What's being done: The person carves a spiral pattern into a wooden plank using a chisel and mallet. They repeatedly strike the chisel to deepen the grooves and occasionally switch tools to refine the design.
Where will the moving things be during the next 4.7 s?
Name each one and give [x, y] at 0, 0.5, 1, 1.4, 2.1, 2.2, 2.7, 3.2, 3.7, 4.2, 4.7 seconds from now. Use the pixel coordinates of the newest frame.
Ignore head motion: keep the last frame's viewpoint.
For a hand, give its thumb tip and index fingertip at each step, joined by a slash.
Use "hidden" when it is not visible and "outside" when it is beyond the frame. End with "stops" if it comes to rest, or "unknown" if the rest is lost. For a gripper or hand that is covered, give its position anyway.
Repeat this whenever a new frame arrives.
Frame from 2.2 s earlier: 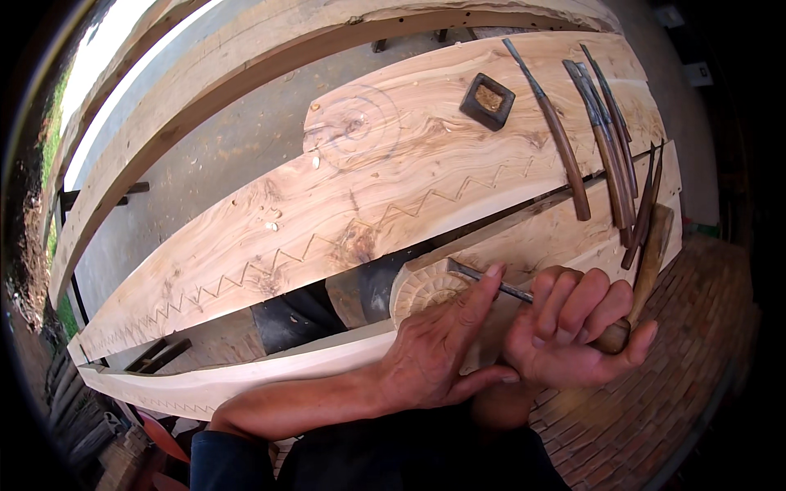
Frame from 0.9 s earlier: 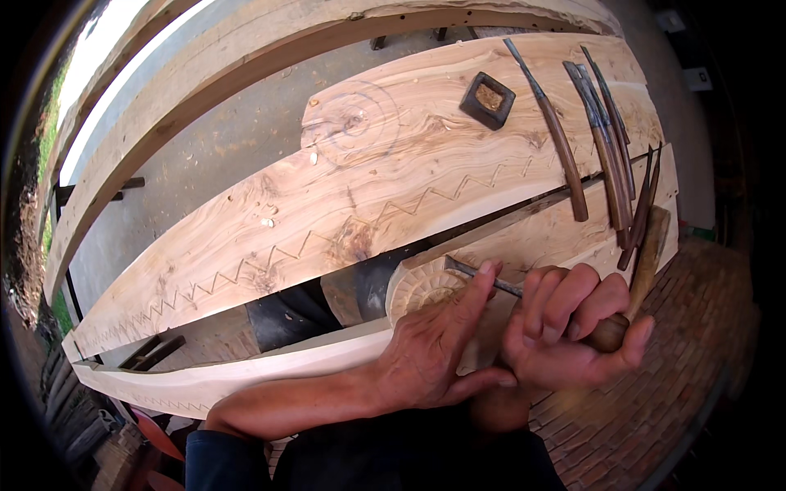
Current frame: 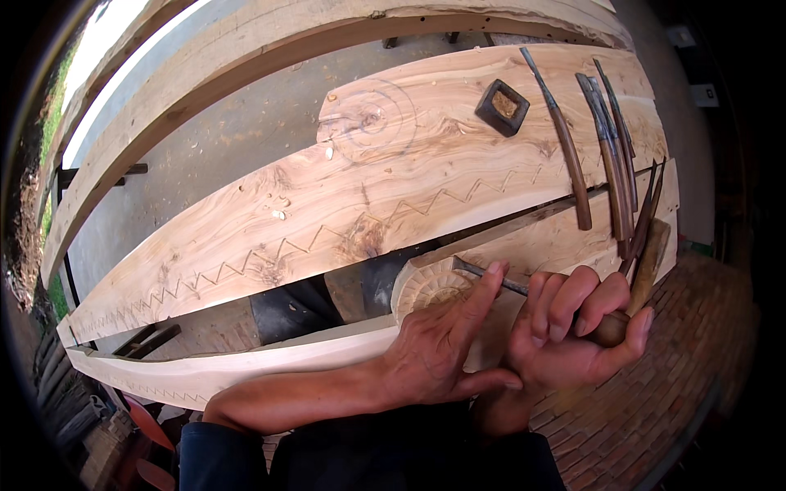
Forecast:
wooden-handled carving chisel: [534, 295] [529, 304] [525, 305] [536, 329] [529, 310] [529, 311] [521, 307] [641, 205] [568, 81] [554, 64] [550, 63]
left hand: [508, 389]/[493, 260] [508, 396]/[491, 265] [505, 400]/[489, 268] [498, 400]/[499, 286] [500, 391]/[492, 267] [499, 392]/[492, 267] [502, 384]/[487, 263] [470, 338]/[471, 323] [468, 331]/[469, 319] [470, 323]/[470, 310] [470, 321]/[470, 307]
right hand: [658, 316]/[587, 328] [646, 340]/[580, 342] [643, 353]/[573, 343] [657, 383]/[586, 374] [640, 365]/[571, 352] [643, 363]/[570, 352] [630, 339]/[555, 336] [737, 187]/[685, 195] outside/[594, 35] outside/[560, 17] outside/[562, 18]

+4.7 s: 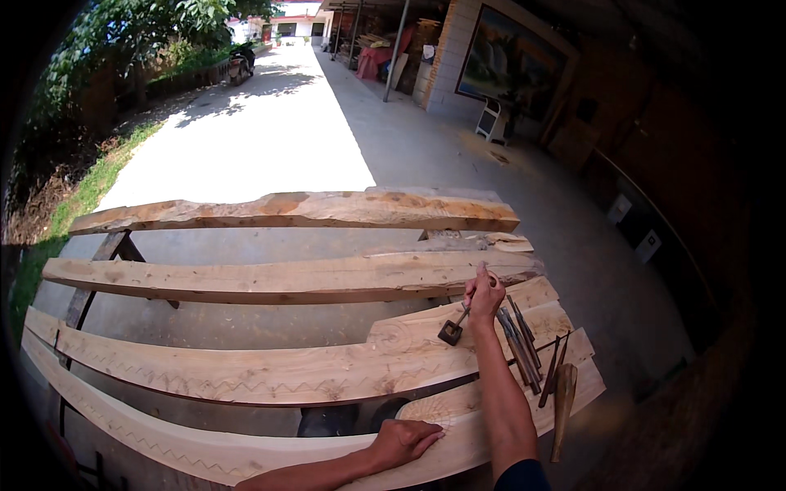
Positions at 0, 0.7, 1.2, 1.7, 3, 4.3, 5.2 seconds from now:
wooden-handled carving chisel: [470, 307] [492, 379] [489, 448] [468, 447] [396, 410] stops
left hand: [440, 436]/[439, 430] [439, 435]/[439, 429] [442, 433]/[440, 426] [435, 460]/[436, 447] [412, 420]/[402, 411] [412, 411]/[396, 402] [412, 406]/[392, 397]
right hand: [484, 261]/[476, 284] [466, 372]/[484, 381] [474, 444]/[479, 448] [494, 427]/[457, 436] [349, 418]/[372, 407] [343, 417]/[371, 414] [342, 406]/[366, 406]

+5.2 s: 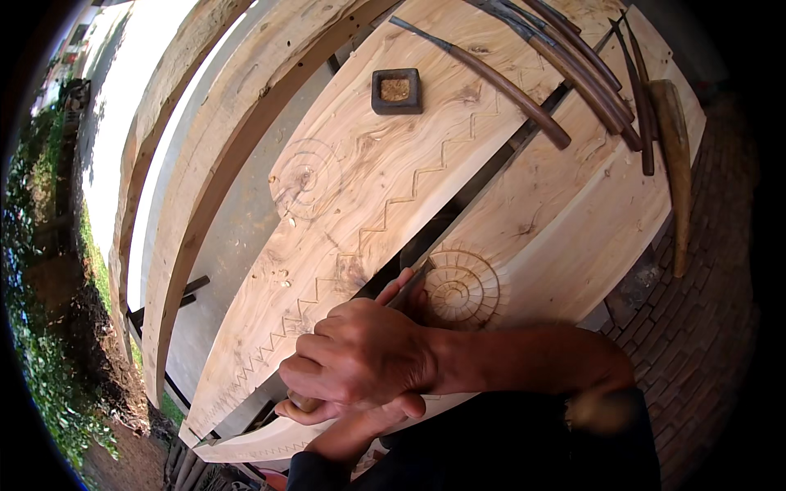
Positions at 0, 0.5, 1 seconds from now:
right hand: [293, 400]/[324, 372] [283, 390]/[315, 362] [272, 378]/[308, 352]

